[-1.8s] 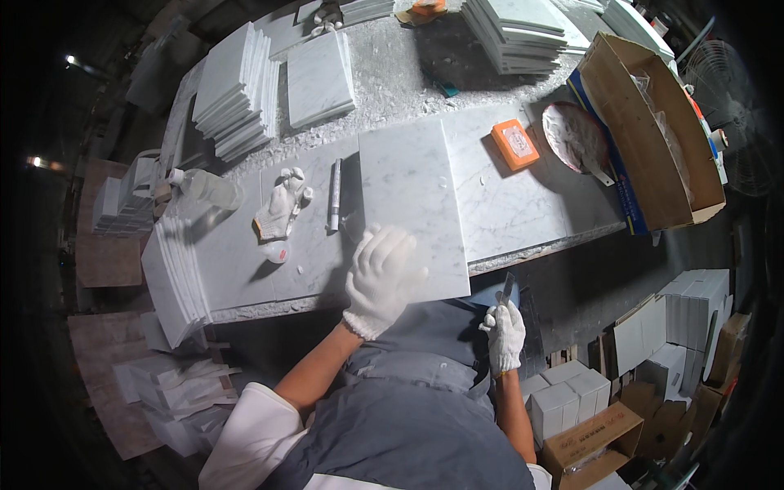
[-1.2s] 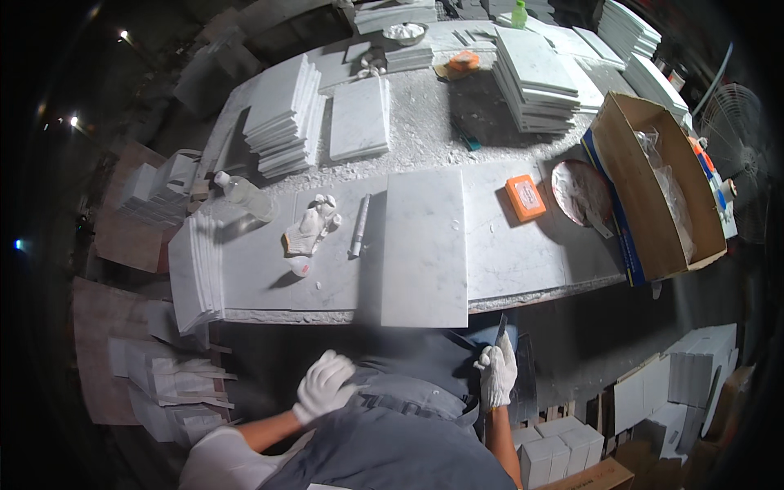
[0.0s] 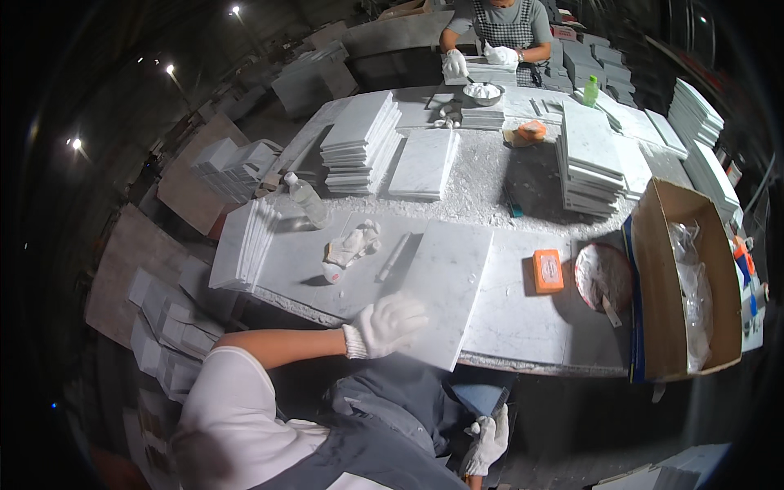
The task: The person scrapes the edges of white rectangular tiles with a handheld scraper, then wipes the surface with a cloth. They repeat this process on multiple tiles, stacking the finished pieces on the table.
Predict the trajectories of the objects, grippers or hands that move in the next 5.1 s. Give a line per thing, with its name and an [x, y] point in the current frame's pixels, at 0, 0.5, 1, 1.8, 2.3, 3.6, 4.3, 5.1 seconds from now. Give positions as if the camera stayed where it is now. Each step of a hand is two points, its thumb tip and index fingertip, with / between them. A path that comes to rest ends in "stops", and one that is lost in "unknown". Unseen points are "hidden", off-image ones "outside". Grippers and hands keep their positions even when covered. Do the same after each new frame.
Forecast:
dark scraper blade: [500, 403] [504, 292] [511, 381] [594, 292] [589, 290] [499, 288] [516, 386] [536, 387]
left hand: [409, 342]/[427, 322] [429, 337]/[439, 321] [429, 356]/[450, 343] [422, 338]/[427, 322] [420, 338]/[427, 324] [426, 341]/[428, 321] [478, 290]/[486, 253] [445, 233]/[448, 216]
right hand: [489, 416]/[504, 403] [502, 310]/[507, 293] [507, 399]/[518, 380] [595, 302]/[601, 295] [593, 300]/[596, 293] [504, 304]/[510, 292] [517, 403]/[520, 390] [533, 406]/[534, 392]

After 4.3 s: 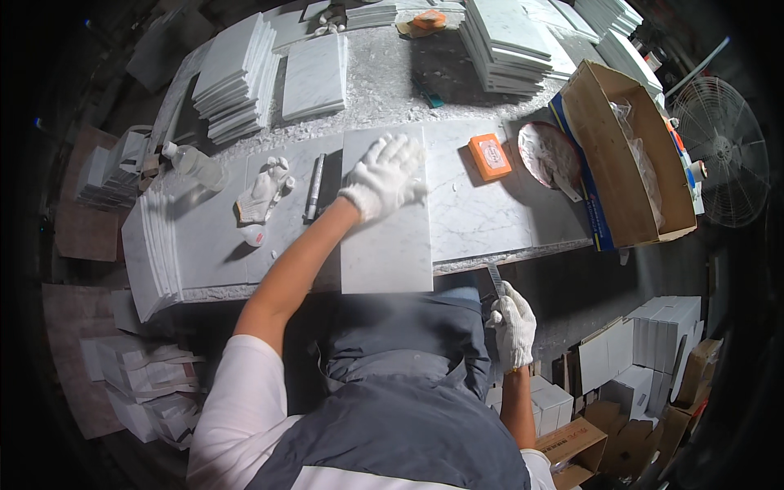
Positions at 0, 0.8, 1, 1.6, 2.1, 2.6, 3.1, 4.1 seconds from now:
dark scraper blade: [496, 282] [516, 277] [510, 270] [489, 248] [435, 169] [413, 170] [409, 167] [401, 200]
left hand: [422, 194]/[416, 153] [368, 142]/[365, 124] [423, 282]/[436, 252] [410, 294]/[426, 268] [386, 272]/[378, 246] stops
right hand: [506, 298]/[500, 283] [522, 297]/[515, 282] [511, 289]/[509, 273] [491, 275]/[492, 254] [451, 190]/[447, 172] [435, 185]/[424, 169] [432, 183]/[424, 168] [427, 208]/[413, 193]

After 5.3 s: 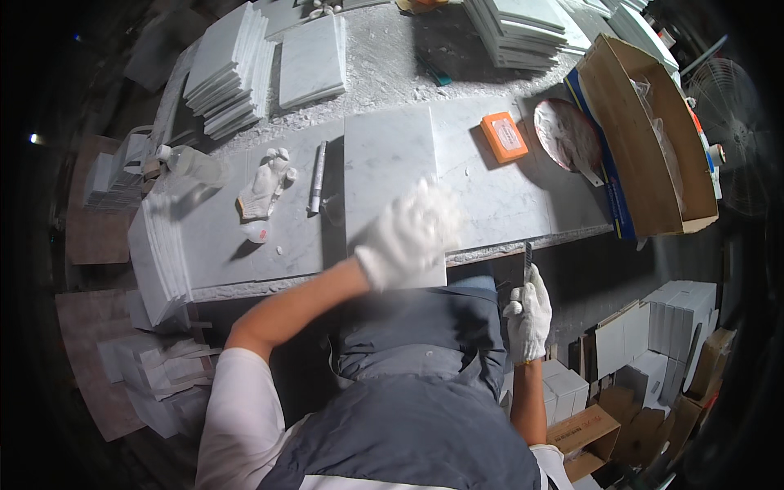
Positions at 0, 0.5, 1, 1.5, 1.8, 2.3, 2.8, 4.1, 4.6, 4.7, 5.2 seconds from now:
dark scraper blade: [528, 261] [502, 245] [492, 196] [414, 176] [413, 173] [433, 260] [518, 266] [406, 218] [417, 219] [423, 218] [416, 207]
shiny metal putty blade: [589, 174] [589, 174] [589, 174] [589, 174] [589, 174] [589, 174] [589, 174] [589, 174] [581, 169] [587, 164] [470, 218]
left hand: [450, 241]/[448, 211] [437, 102]/[441, 91] [407, 79]/[404, 77] [409, 86]/[406, 84] [410, 88]/[406, 85] [406, 86]/[402, 91] [463, 312]/[482, 277] [407, 248]/[411, 248] [406, 242]/[401, 230] [408, 244]/[404, 229] [400, 235]/[401, 228]
right hand: [528, 283]/[528, 265] [507, 268]/[512, 247] [498, 231]/[506, 197] [450, 198]/[433, 175] [449, 186]/[430, 167] [458, 268]/[451, 252] [519, 295]/[525, 274] [561, 253]/[564, 234] [578, 169]/[586, 175] [594, 174]/[598, 178] [480, 243]/[485, 224]

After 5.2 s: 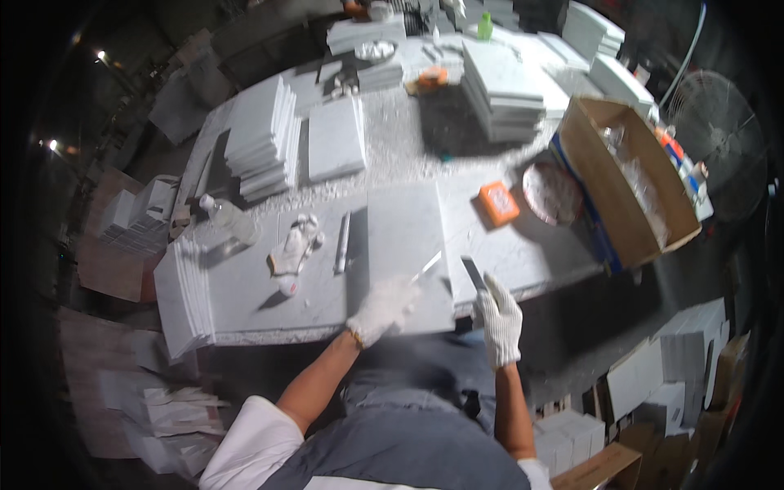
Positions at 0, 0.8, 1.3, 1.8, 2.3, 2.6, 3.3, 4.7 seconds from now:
dark scraper blade: [428, 266] [429, 271] [430, 269] [431, 270] [431, 270] [427, 274] [431, 280] [466, 284]
shiny metal putty blade: [473, 273] [413, 280] [413, 281] [415, 280] [415, 280] [425, 273] [431, 280] [477, 264]
left hand: [414, 288]/[415, 285] [412, 292]/[411, 293] [414, 293]/[409, 291] [418, 291]/[412, 293] [417, 292]/[411, 291] [417, 294]/[410, 292] [408, 302]/[411, 288] [439, 302]/[449, 284]
right hand: [482, 293]/[486, 277] [437, 294]/[430, 277] [437, 297]/[430, 284] [434, 302]/[429, 286] [432, 300]/[429, 287] [443, 290]/[440, 277] [453, 307]/[444, 287] [487, 287]/[491, 268]

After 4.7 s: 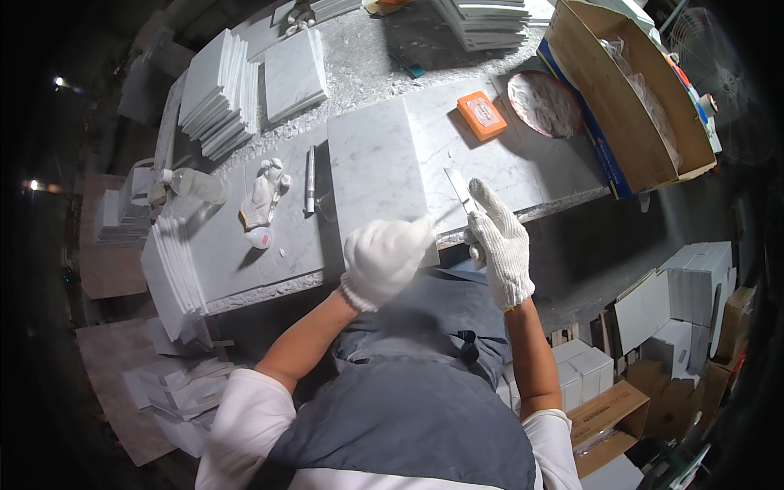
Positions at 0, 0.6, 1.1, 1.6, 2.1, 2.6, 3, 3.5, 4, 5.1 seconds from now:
white marble tile: [379, 181] [379, 181] [379, 181] [379, 181] [379, 181] [379, 181] [379, 181] [379, 181] [383, 186] [283, 150]
dark scraper blade: [446, 212] [494, 130] [520, 131] [519, 133] [518, 105] [508, 96] hidden hidden hidden hidden
shiny metal putty blade: [458, 187] [564, 153] [551, 166] [545, 172] [554, 173] [580, 134] [555, 122] hidden hidden hidden
left hand: [416, 236]/[424, 214] [468, 137]/[463, 126] [501, 144]/[507, 129] [500, 148]/[506, 136] [504, 109]/[499, 105] [502, 87]/[481, 80] [399, 206]/[391, 179] [342, 256]/[334, 242] [362, 229]/[342, 220] [250, 175]/[257, 186]
right hand: [472, 214]/[477, 190] [570, 178]/[573, 162] [560, 184]/[562, 171] [553, 196]/[552, 181] [561, 200]/[560, 183] [589, 146]/[586, 138] [558, 125]/[559, 119] [502, 235]/[504, 216] [422, 230]/[444, 202] [427, 155]/[432, 135]

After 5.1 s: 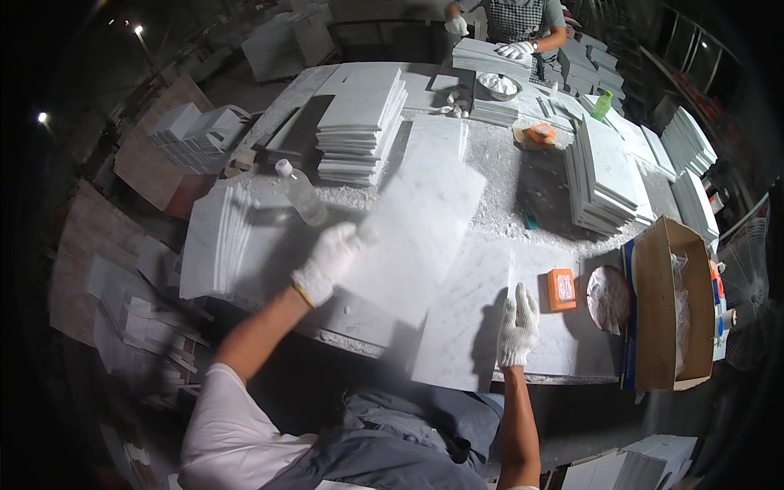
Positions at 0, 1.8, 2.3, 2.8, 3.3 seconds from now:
white marble tile: [410, 233] [360, 104] stops
left hand: [372, 235]/[367, 245] [453, 405]/[487, 382] [490, 360]/[494, 337] [478, 309]/[478, 286] [462, 381]/[482, 349]
right hand: [512, 304]/[522, 288] [532, 374]/[532, 360] [504, 422]/[507, 414] [511, 408]/[510, 398] [506, 406]/[505, 396]

